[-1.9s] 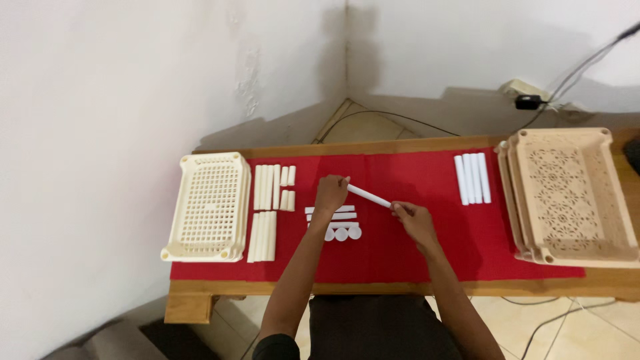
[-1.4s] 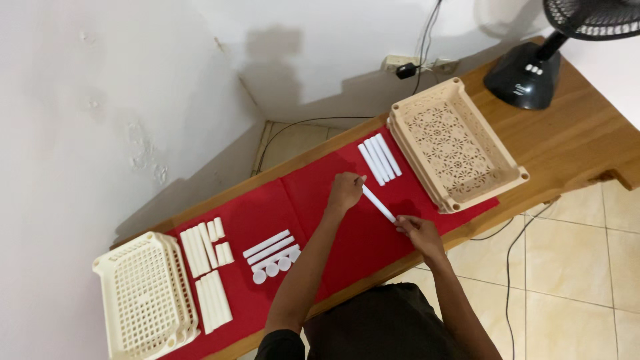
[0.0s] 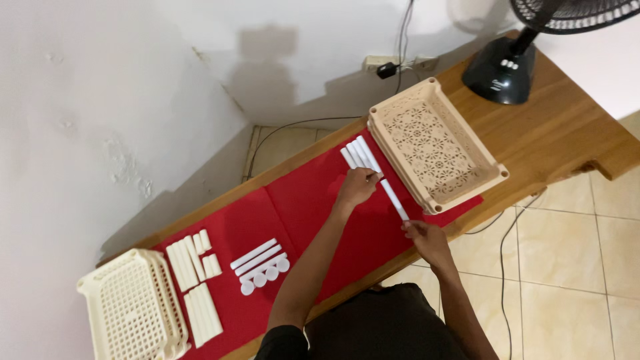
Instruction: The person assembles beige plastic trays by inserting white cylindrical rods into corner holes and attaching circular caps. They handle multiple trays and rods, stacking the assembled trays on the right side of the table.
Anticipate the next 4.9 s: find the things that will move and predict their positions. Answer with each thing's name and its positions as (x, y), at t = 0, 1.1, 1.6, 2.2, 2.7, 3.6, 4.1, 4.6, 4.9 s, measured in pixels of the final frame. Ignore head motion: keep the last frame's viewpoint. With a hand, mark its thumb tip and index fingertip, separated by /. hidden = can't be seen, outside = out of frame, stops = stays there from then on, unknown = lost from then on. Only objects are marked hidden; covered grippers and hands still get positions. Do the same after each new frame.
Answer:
white plastic rod: (253, 254) (245, 264) (257, 252) (350, 214) (388, 213) (388, 209) stops
left hand: (381, 174)/(377, 178) (230, 261)/(237, 276) (242, 243)/(246, 262) (335, 187)/(329, 199) (378, 183)/(371, 194) (380, 181)/(373, 193) (313, 196)/(313, 196) (230, 259)/(235, 259) (230, 264)/(236, 267)
right hand: (408, 226)/(405, 222) (284, 242)/(287, 235) (292, 239)/(294, 232) (371, 227)/(373, 225) (402, 232)/(401, 232) (402, 230)/(402, 229) (346, 224)/(348, 219) (289, 242)/(293, 235) (285, 246)/(288, 240)

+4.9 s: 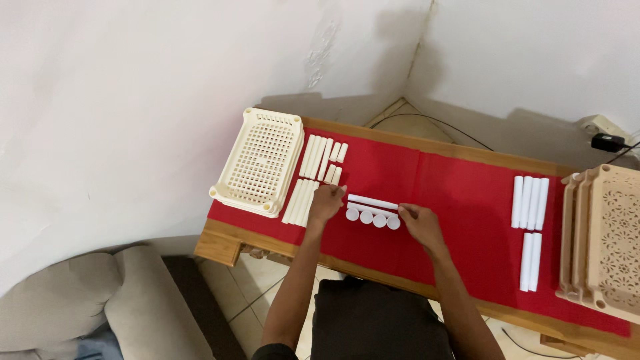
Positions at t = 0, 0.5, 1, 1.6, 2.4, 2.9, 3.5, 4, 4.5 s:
white plastic rod: (373, 202) (385, 200) (452, 213) (511, 250) (519, 247) stops
white plastic rod: (372, 210) (372, 210) (372, 210) (372, 210) (372, 210) (372, 210) (372, 210) (369, 214) (426, 202)
left hand: (345, 187)/(343, 192) (361, 183)/(358, 194) (440, 181)/(431, 187) (516, 216)/(497, 219) (527, 218)/(511, 220) (492, 197)/(477, 200) (351, 183)/(344, 195) (346, 196)/(335, 213) (411, 180)/(401, 190)
right hand: (401, 209)/(402, 205) (412, 210)/(412, 208) (465, 237)/(462, 237) (509, 278)/(503, 277) (515, 274)/(510, 272) (491, 254)/(490, 252) (405, 215)/(407, 213) (395, 218)/(397, 217) (445, 223)/(443, 219)

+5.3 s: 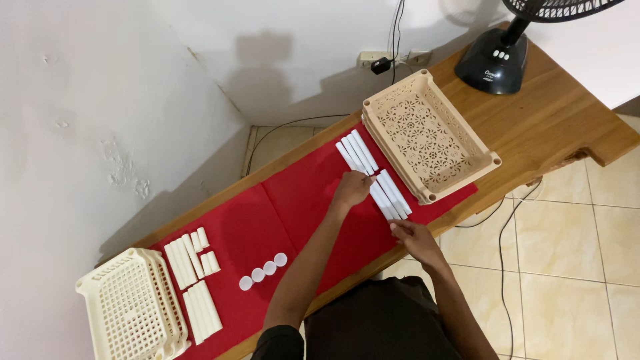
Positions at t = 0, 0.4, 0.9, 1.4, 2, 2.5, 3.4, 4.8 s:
white plastic rod: (392, 197) (392, 197) (392, 197) (384, 188) (388, 183) (393, 204) (393, 204) hidden
white round cap: (281, 259) (281, 259) (281, 259) (281, 259) (281, 259) (281, 259) (283, 256) (341, 151)
left hand: (375, 178)/(364, 190) (377, 176)/(365, 189) (374, 192)/(364, 207) (375, 194)/(364, 210) (360, 195)/(356, 198) (274, 247)/(266, 236) (280, 264)/(271, 242) (347, 173)/(336, 153)
right hand: (392, 225)/(391, 222) (392, 224)/(392, 222) (391, 198)/(393, 199) (383, 198)/(385, 196) (374, 196)/(376, 189) (304, 254)/(298, 233) (287, 263)/(277, 248) (348, 158)/(337, 144)

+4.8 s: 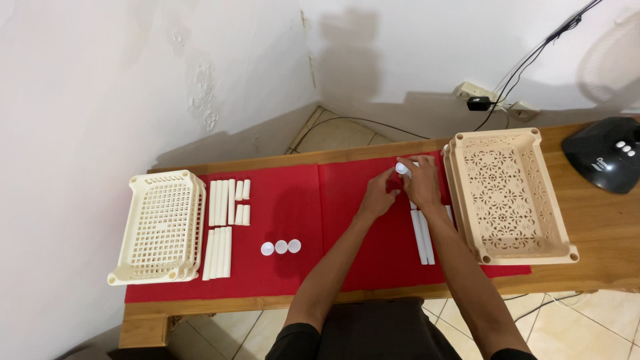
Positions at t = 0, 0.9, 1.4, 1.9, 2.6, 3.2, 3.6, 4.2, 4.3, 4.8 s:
white plastic rod: hidden hidden hidden (439, 216) (435, 222) (434, 225) (435, 227) (438, 231) stops
left hand: (397, 191)/(394, 167) (402, 186)/(389, 168) (413, 189)/(410, 175) (415, 219)/(404, 203) (423, 238)/(413, 213) (425, 239)/(414, 212) (427, 236)/(412, 213) (423, 230)/(414, 215) stops
right hand: (403, 177)/(399, 160) (421, 184)/(430, 168) (426, 185)/(431, 169) (430, 230)/(443, 215) (433, 234)/(441, 223) (434, 236)/(438, 225) (439, 241)/(440, 231) (447, 272)/(438, 260) (446, 270)/(436, 260) (444, 265)/(437, 260)

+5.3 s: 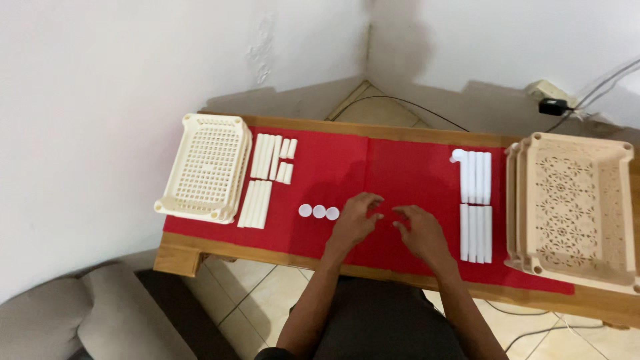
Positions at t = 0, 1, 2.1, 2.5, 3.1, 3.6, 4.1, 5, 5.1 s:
white round cap: (333, 213) (340, 210) (460, 170) (460, 165) (454, 165) stops
white round cap: (319, 211) (319, 211) (319, 211) (319, 211) (319, 211) (319, 211) (317, 209) (434, 192) (443, 189)
left hand: (381, 215)/(381, 199) (337, 215)/(343, 201) (453, 183)/(454, 167) (455, 180)/(455, 164) (407, 184)/(406, 168) (318, 220)/(311, 192) (314, 217)/(314, 199) (434, 198)/(433, 189) (444, 196)/(443, 186)
right hand: (395, 224)/(395, 209) (345, 219)/(345, 194) (459, 177)/(476, 156) (458, 173)/(473, 155) (419, 189)/(430, 169) (328, 220)/(330, 190) (320, 217)/(318, 192) (434, 201)/(447, 181) (442, 199)/(459, 180)

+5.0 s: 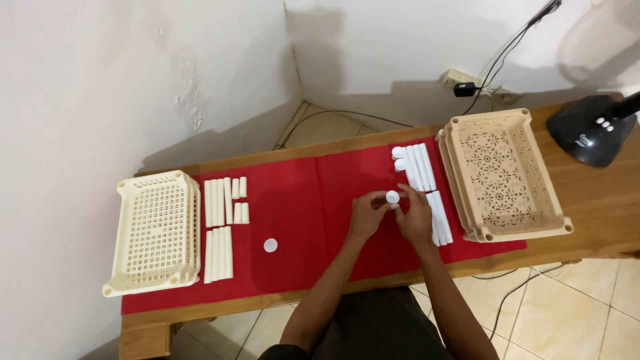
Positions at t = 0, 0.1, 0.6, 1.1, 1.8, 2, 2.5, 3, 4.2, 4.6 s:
white round cap: (393, 197) (400, 191) (405, 178) stops
white round cap: (270, 245) (270, 245) (270, 245) (270, 245) (270, 245) (270, 246) (270, 249) (283, 242) (406, 194) (406, 191)
left hand: (394, 203)/(391, 194) (402, 198)/(399, 188) (407, 183)/(403, 174) (409, 182)/(403, 173) (336, 211)/(329, 196) (298, 227)/(289, 214) (273, 260)/(262, 245) (280, 250)/(278, 238) (402, 199)/(394, 185) (403, 195)/(392, 188)
right hand: (395, 205)/(400, 184) (402, 201)/(411, 180) (409, 184)/(415, 167) (413, 185)/(416, 168) (361, 204)/(359, 190) (324, 225)/(322, 208) (279, 258)/(269, 235) (289, 248)/(280, 231) (408, 200)/(418, 182) (406, 197)/(416, 180)

